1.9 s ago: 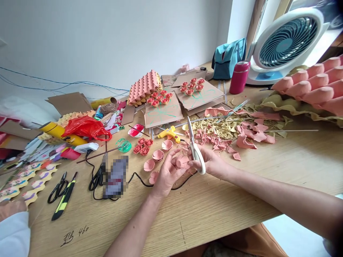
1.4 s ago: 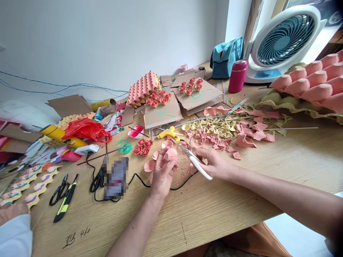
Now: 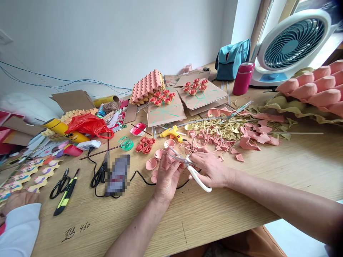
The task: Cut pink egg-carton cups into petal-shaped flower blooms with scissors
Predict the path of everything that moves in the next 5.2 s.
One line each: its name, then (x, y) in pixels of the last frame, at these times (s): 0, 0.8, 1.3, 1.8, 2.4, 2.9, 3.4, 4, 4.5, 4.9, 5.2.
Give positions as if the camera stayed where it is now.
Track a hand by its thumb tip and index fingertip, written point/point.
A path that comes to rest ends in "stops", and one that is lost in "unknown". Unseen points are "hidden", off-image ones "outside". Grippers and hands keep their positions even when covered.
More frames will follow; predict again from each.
white-handled scissors: (189, 166) (190, 166) (190, 164) (198, 149) (196, 154) (197, 150) (195, 154) (191, 161) (191, 161) stops
pink egg-carton cup: (171, 158) (171, 156) (171, 153) (181, 158) (186, 167) (188, 166) (175, 160) (166, 156) (166, 156) (167, 158) (168, 159)
left hand: (179, 161)/(173, 150) (178, 161)/(170, 148) (177, 160)/(168, 146) (188, 166)/(179, 150) (184, 164)/(187, 158) (191, 168)/(189, 163) (182, 160)/(179, 159) (174, 156)/(170, 153) (176, 156)/(170, 154) (180, 158)/(172, 154) (182, 160)/(173, 153)
right hand: (187, 175)/(194, 171) (189, 175)/(196, 172) (190, 173)/(198, 171) (189, 168)/(193, 161) (190, 174)/(194, 166) (190, 167)/(195, 160) (194, 162)/(199, 161) (193, 166)/(199, 166) (191, 168)/(199, 165) (192, 169)/(197, 166) (191, 171)/(197, 167)

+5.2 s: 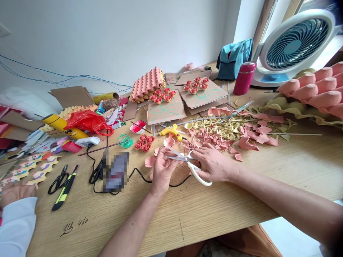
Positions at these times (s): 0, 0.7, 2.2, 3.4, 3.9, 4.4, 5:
white-handled scissors: (189, 162) (189, 163) (189, 161) (198, 146) (197, 150) (192, 156) (196, 151)
pink egg-carton cup: (167, 157) (168, 158) (169, 156) (185, 162) (182, 161) (168, 155) (174, 155)
left hand: (180, 158)/(172, 151) (180, 159)/(171, 146) (178, 158)/(168, 142) (190, 167)/(182, 145) (191, 168)/(183, 151) (175, 157)/(169, 145) (178, 159)/(172, 147)
right hand: (189, 170)/(195, 165) (190, 172)/(195, 167) (190, 167)/(198, 167) (188, 165)/(192, 156) (188, 168)/(195, 161) (189, 165)/(194, 170) (192, 158)/(198, 165)

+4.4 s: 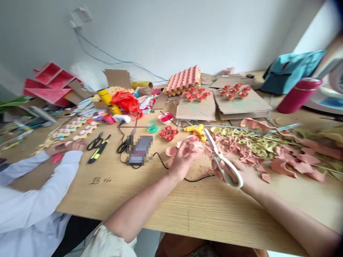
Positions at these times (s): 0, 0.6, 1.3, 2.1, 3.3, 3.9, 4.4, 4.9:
white-handled scissors: (220, 157) (225, 154) (213, 162) (213, 165) (213, 165) (212, 164) (230, 150) (228, 152)
pink egg-carton cup: (195, 149) (200, 151) (193, 145) (195, 148) (197, 151) (194, 147) (206, 155) (206, 158)
left hand: (202, 152)/(197, 140) (205, 155)/(199, 143) (198, 149)/(191, 139) (201, 152)/(194, 142) (206, 155)/(196, 146) (201, 152)/(192, 141) (213, 162)/(205, 149) (214, 164)/(209, 152)
right hand: (217, 164)/(217, 171) (221, 158)/(223, 168) (210, 167)/(218, 173) (209, 170)/(214, 173) (208, 169)/(214, 173) (208, 169)/(214, 174) (214, 163)/(217, 159) (213, 168)/(218, 161)

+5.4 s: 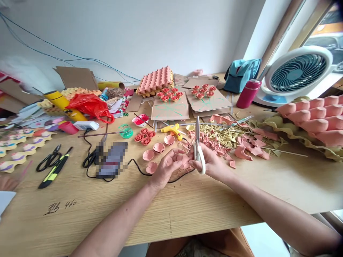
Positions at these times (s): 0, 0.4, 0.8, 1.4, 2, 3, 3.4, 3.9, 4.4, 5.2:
white-handled scissors: (198, 147) (198, 148) (194, 159) (197, 156) (195, 156) (189, 156) (188, 158) stops
pink egg-carton cup: (183, 160) (178, 158) (177, 156) (179, 155) (169, 151) (167, 152) (168, 154) stops
left hand: (184, 161)/(185, 155) (182, 159)/(180, 155) (178, 158)/(182, 147) (182, 155)/(179, 156) (177, 151)/(175, 155) (175, 151)/(174, 151) (179, 154)/(178, 155) (182, 156)/(180, 157) stops
right hand: (188, 165)/(193, 158) (190, 160)/(196, 157) (193, 161)/(195, 171) (193, 162)/(199, 169) (191, 165)/(197, 169) (190, 164)/(194, 161) (190, 165)/(194, 161) (189, 167)/(193, 161) (189, 168)/(194, 162) (190, 169)/(195, 165)

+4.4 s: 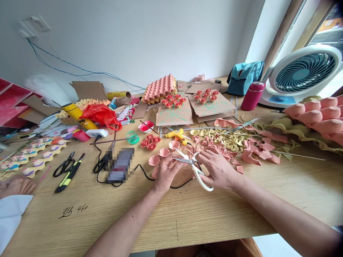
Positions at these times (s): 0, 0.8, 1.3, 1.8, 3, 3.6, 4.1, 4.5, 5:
white-handled scissors: (193, 164) (193, 165) (194, 166) (196, 168) (197, 159) (202, 152) (202, 152) (202, 151) (198, 162)
pink egg-carton cup: (173, 160) (172, 161) (171, 161) hidden (187, 166) (186, 167) (188, 165) (187, 161) (175, 153)
right hand: (194, 173)/(199, 167) (195, 174)/(200, 170) (195, 176)/(202, 172) (197, 175)/(204, 173) (192, 175)/(195, 169) (192, 172)/(196, 163) (193, 169)/(197, 159) (190, 167)/(197, 161) (193, 169)/(201, 169)

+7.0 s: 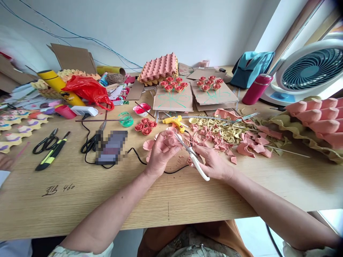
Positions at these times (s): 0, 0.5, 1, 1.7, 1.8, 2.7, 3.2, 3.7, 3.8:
white-handled scissors: (192, 153) (196, 146) (192, 153) (191, 152) (191, 152) (201, 145) (201, 142) (207, 135) (207, 134)
pink egg-carton cup: (173, 141) (175, 141) (174, 140) (173, 141) (173, 140) (175, 140) (184, 149) (186, 151) (184, 149)
left hand: (180, 147)/(172, 135) (180, 147)/(174, 135) (179, 146)/(173, 134) (181, 147)/(174, 134) (181, 147)/(173, 134) (182, 148)/(174, 135) (186, 150)/(181, 147) (186, 152)/(183, 152) (184, 148)/(180, 150)
right hand: (189, 161)/(199, 162) (191, 155)/(196, 157) (190, 160)/(196, 160) (191, 161)/(198, 158) (191, 160)/(198, 158) (194, 154)/(199, 154) (191, 159)/(195, 151) (195, 149)/(198, 144) (196, 148)/(200, 145)

